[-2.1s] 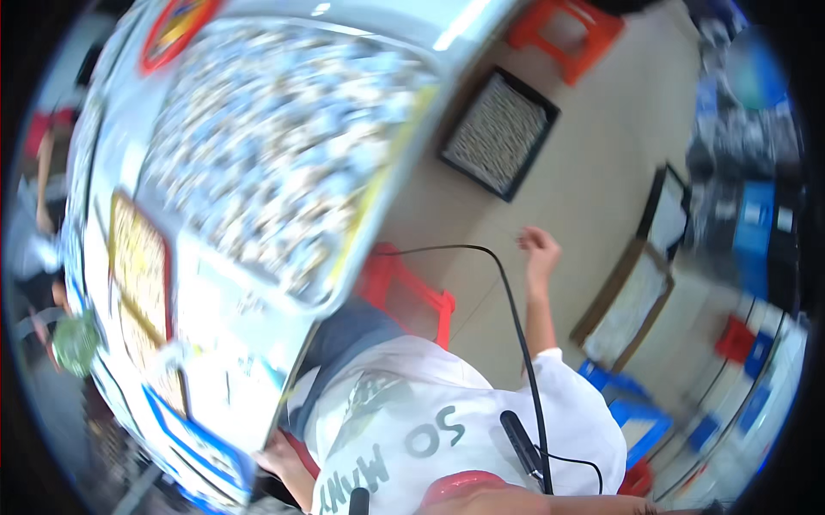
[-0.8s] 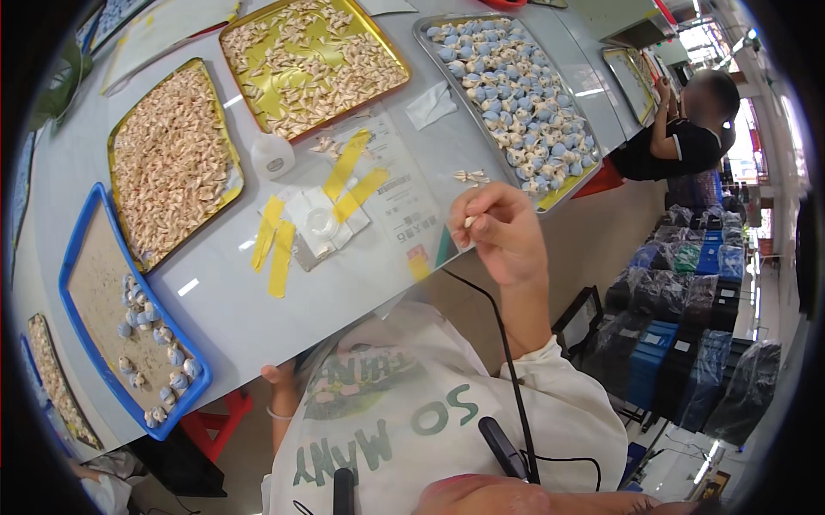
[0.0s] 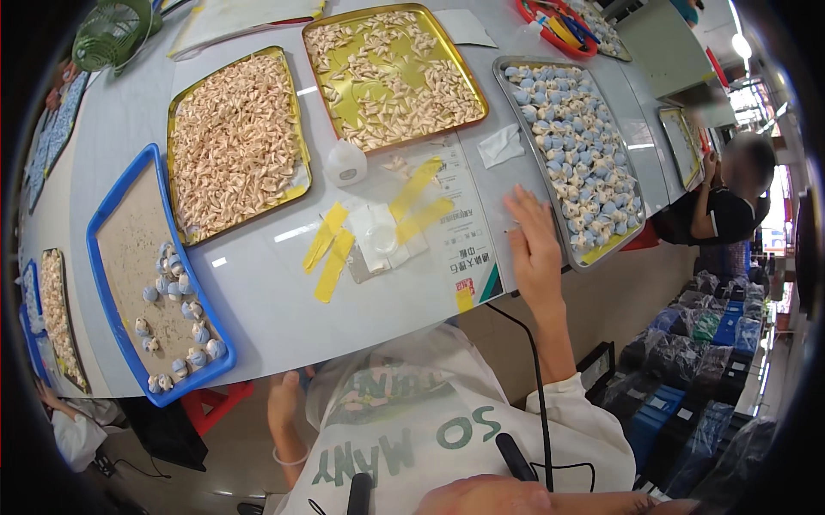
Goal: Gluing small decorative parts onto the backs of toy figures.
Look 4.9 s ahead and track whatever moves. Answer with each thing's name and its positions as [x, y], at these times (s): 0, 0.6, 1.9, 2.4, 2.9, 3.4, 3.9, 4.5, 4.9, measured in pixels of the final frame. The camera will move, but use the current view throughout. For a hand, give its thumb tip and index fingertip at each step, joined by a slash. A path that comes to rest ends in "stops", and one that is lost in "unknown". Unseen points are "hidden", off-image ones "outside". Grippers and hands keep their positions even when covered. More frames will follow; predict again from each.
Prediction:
blue and cream toy figure: hidden hidden hidden hidden hidden hidden [162, 321] [326, 373] [357, 307]
small cream decorative part: hidden hidden hidden hidden hidden hidden [518, 219] [525, 234] [523, 241]
left hand: [291, 371]/[303, 362] [298, 354]/[302, 352] [303, 364]/[300, 356] [243, 407]/[249, 393] [185, 290]/[181, 272] [177, 306]/[176, 307] [170, 315]/[168, 309] [342, 383]/[348, 367] [367, 324]/[361, 285]
right hand: [519, 225]/[512, 198] [458, 172]/[438, 148] [449, 205]/[417, 184] [476, 216]/[442, 195] [515, 240]/[492, 225] [541, 231]/[539, 217] [527, 234]/[529, 227] [529, 248]/[528, 234] [530, 250]/[528, 235]

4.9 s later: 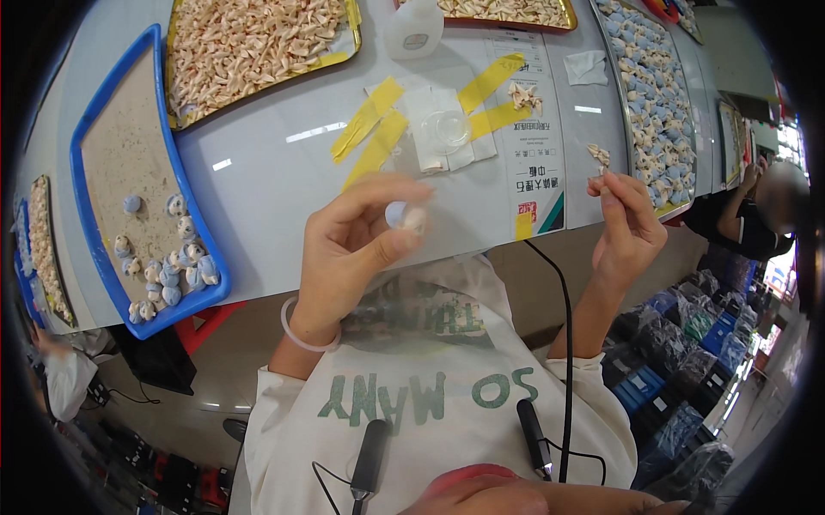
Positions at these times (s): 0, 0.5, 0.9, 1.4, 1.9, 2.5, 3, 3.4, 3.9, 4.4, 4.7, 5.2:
blue and cream toy figure: [405, 216] [406, 214] [413, 221] [411, 223] [404, 218] [417, 224] [420, 228] [424, 237] [429, 247] [424, 233] [412, 219] [417, 220]
small cream decorative part: [602, 178] [596, 173] [499, 125] [472, 132] [465, 128] [477, 230] [440, 241] [437, 239] [440, 242] [430, 237] [399, 225] hidden
left hand: [416, 240]/[414, 187] [414, 251]/[413, 194] [408, 261]/[412, 200] [414, 265]/[421, 205] [391, 246]/[410, 196] [421, 266]/[418, 201] [437, 258]/[427, 204] [437, 260]/[430, 212] [440, 249]/[437, 217] [445, 256]/[427, 207] [440, 255]/[405, 189] [439, 248]/[417, 202]
right hand: [606, 190]/[609, 173] [590, 177]/[605, 164] [509, 130]/[516, 110] [480, 128]/[483, 111] [482, 129]/[488, 118] [473, 245]/[502, 217] [440, 251]/[457, 226] [443, 240]/[450, 221] [451, 243]/[461, 232] [586, 145]/[602, 121] [562, 119]/[567, 108] [564, 113]/[566, 104]

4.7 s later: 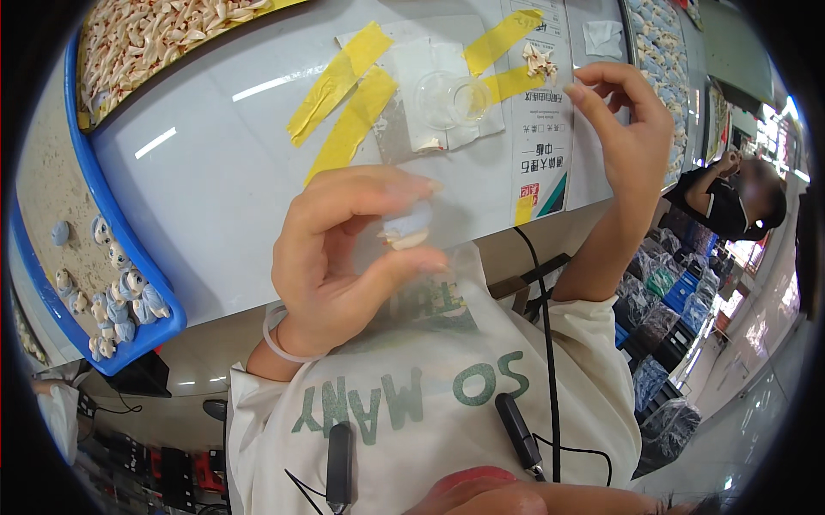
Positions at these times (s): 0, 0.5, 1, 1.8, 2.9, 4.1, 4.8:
blue and cream toy figure: [406, 227] [409, 224] [383, 214] [381, 234] [383, 232] [415, 250] [678, 141]
small cream decorative part: hidden [566, 70] [630, 131] [502, 104] [440, 247] [445, 243] hidden
left hand: [441, 267]/[399, 190] [437, 255]/[412, 203] [405, 272]/[379, 175] [399, 296]/[378, 191] [389, 282]/[381, 194] [434, 279]/[415, 220] [98, 349]/[74, 323]
right hand: [576, 90]/[583, 78] [578, 84]/[581, 73] [630, 148]/[641, 123] [518, 107]/[523, 89] [440, 262]/[477, 221] [433, 264]/[454, 182] [672, 134]/[678, 126]

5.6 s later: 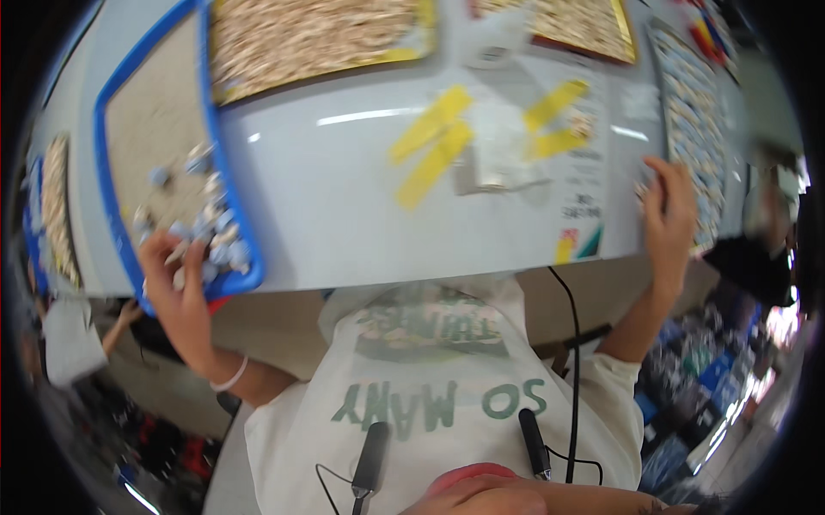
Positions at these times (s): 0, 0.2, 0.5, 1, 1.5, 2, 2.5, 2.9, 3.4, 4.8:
blue and cream toy figure: [178, 254] [153, 256] [309, 284] [434, 232] [438, 236] [449, 235] [449, 255] [445, 246] [449, 237] [434, 211]
small cream decorative part: hidden hidden [617, 161] [533, 155] [534, 148] [476, 248] [463, 249] [461, 244] [456, 241] hidden
small cream decorative part: hidden hidden hidden hidden hidden hidden hidden hidden [573, 125] [524, 145]
left hand: [190, 243]/[174, 236] [165, 261]/[143, 251] [321, 313]/[291, 288] [456, 258]/[458, 215] [454, 258]/[458, 218] [459, 257]/[459, 207] [465, 262]/[463, 225] [462, 264]/[456, 217] [470, 264]/[456, 215] [456, 249]/[436, 184]
right hand: [659, 188]/[653, 171] [666, 187]/[662, 175] [628, 163]/[635, 145] [550, 148]/[543, 135] [551, 158]/[552, 142] [477, 256]/[499, 230] [475, 235]/[484, 234] [538, 205]/[546, 187] [590, 125]/[589, 116] [544, 145]/[539, 133]

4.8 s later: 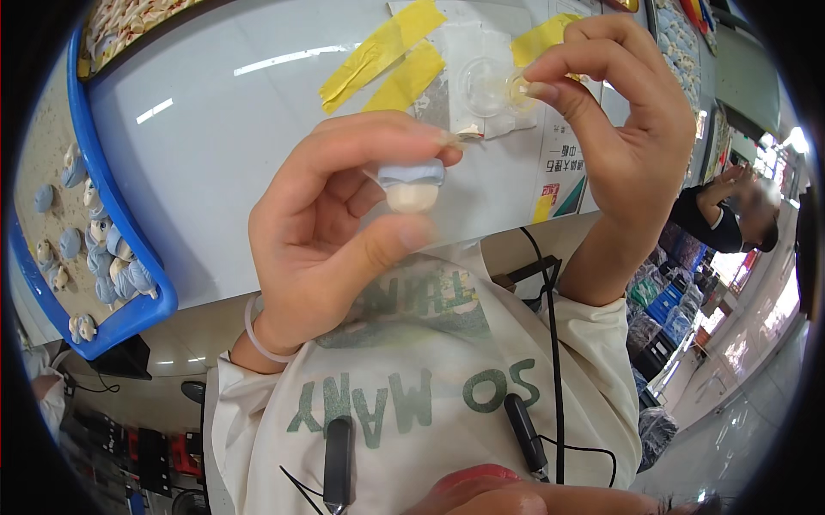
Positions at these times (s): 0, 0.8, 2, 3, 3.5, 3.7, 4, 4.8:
blue and cream toy figure: [411, 185] [415, 214] [430, 224] [681, 161] hidden hidden hidden hidden
blue and cream toy figure: hidden hidden hidden hidden [92, 255] [95, 269] [78, 280] [379, 192]
small cream decorative part: [525, 88] [449, 216] [457, 228] hidden hidden hidden hidden hidden
small cream decorative part: hidden hidden hidden hidden hidden hidden [654, 136] [625, 134]
left hand: [450, 245]/[409, 141] [432, 270]/[409, 168] [446, 301]/[429, 178] [72, 334]/[44, 298] [90, 276]/[77, 242] [93, 280]/[85, 257] [74, 295]/[57, 277] [405, 229]/[381, 160]
right hand: [550, 91]/[553, 76] [462, 219]/[484, 193] [481, 210]/[485, 199] [675, 150]/[676, 138] [627, 143]/[632, 140] [634, 145]/[635, 138] [655, 152]/[658, 135] [632, 138]/[648, 125]

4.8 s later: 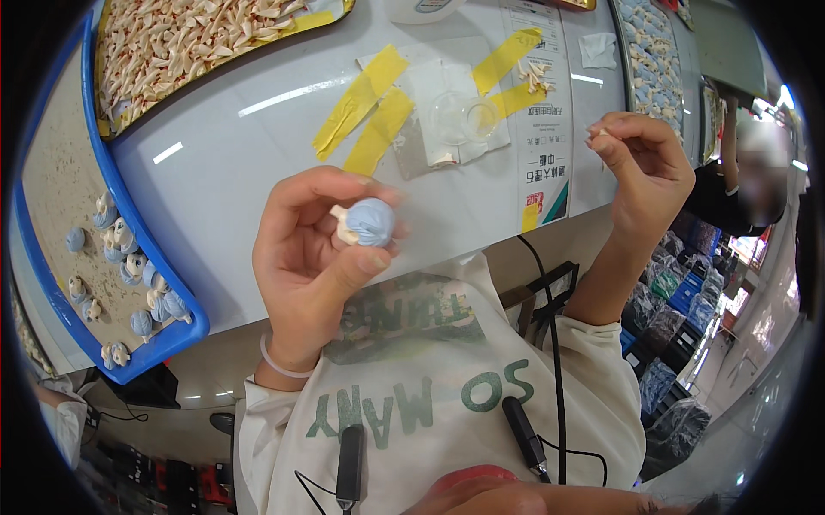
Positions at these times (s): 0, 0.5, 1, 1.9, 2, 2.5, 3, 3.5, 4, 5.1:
blue and cream toy figure: [366, 223] [386, 252] [395, 231] [391, 265] [396, 270] [394, 261] [363, 230] [373, 232] [387, 247] [367, 246]
small cream decorative part: [594, 135] [487, 124] [480, 122] [418, 263] [415, 268] [412, 253] [378, 249] [341, 244] hidden hidden
small cream decorative part: hidden hidden hidden hidden hidden hidden [519, 72] [614, 96] [662, 166] [474, 118]
left hand: [387, 251]/[364, 197] [413, 290]/[401, 235] [402, 270]/[406, 204] [385, 276]/[385, 235] [389, 276]/[396, 242] [399, 261]/[400, 227] [398, 275]/[351, 197] [406, 274]/[363, 210] [397, 287]/[380, 217] [373, 295]/[356, 203]
right hand: [602, 137]/[615, 122] [516, 121]/[525, 107] [502, 115]/[512, 105] [408, 277]/[437, 237] [406, 275]/[437, 240] [483, 229]/[514, 189] [537, 73]/[543, 58] [619, 99]/[619, 86] [668, 170]/[664, 159] [507, 114]/[505, 99]

